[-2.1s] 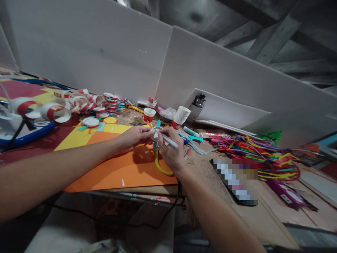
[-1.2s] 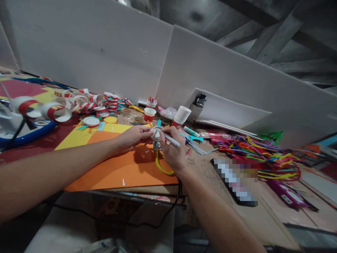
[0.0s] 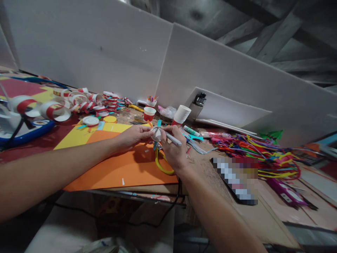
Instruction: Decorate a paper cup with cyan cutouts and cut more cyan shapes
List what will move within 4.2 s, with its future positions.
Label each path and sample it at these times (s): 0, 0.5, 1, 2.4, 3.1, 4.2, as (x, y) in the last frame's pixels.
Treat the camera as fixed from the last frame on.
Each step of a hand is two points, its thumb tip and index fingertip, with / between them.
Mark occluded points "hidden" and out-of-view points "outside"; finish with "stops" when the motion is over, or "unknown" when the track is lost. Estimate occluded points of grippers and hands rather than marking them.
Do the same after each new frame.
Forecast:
white marker pen: (172, 138) (172, 138) (172, 138) (171, 138) (171, 139) (176, 131)
left hand: (156, 133)/(156, 138) (157, 133)/(157, 138) (155, 131)/(157, 135) (155, 131)/(157, 135) (155, 131)/(156, 135) (154, 130)/(157, 131)
right hand: (162, 131)/(162, 133) (162, 131)/(162, 134) (162, 131)/(162, 133) (162, 132)/(161, 133) (161, 133)/(161, 134) (168, 126)/(170, 125)

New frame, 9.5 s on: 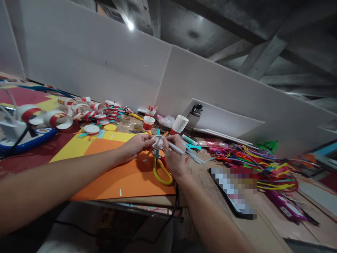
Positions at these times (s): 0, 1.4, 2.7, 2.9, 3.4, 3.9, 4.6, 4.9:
white marker pen: (174, 147) (172, 143) (173, 146) (173, 146) (172, 146) (192, 147) (212, 163) (222, 171)
right hand: (164, 139)/(165, 142) (163, 139)/(165, 135) (162, 139)/(163, 140) (162, 139)/(163, 140) (163, 139)/(163, 141) (186, 134)/(182, 133) unknown

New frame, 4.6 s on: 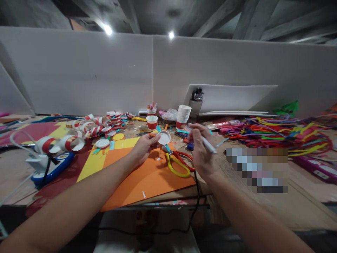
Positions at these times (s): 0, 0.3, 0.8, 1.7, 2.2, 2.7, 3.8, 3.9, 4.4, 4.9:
white marker pen: (224, 147) (236, 153) (181, 136) (181, 140) stops

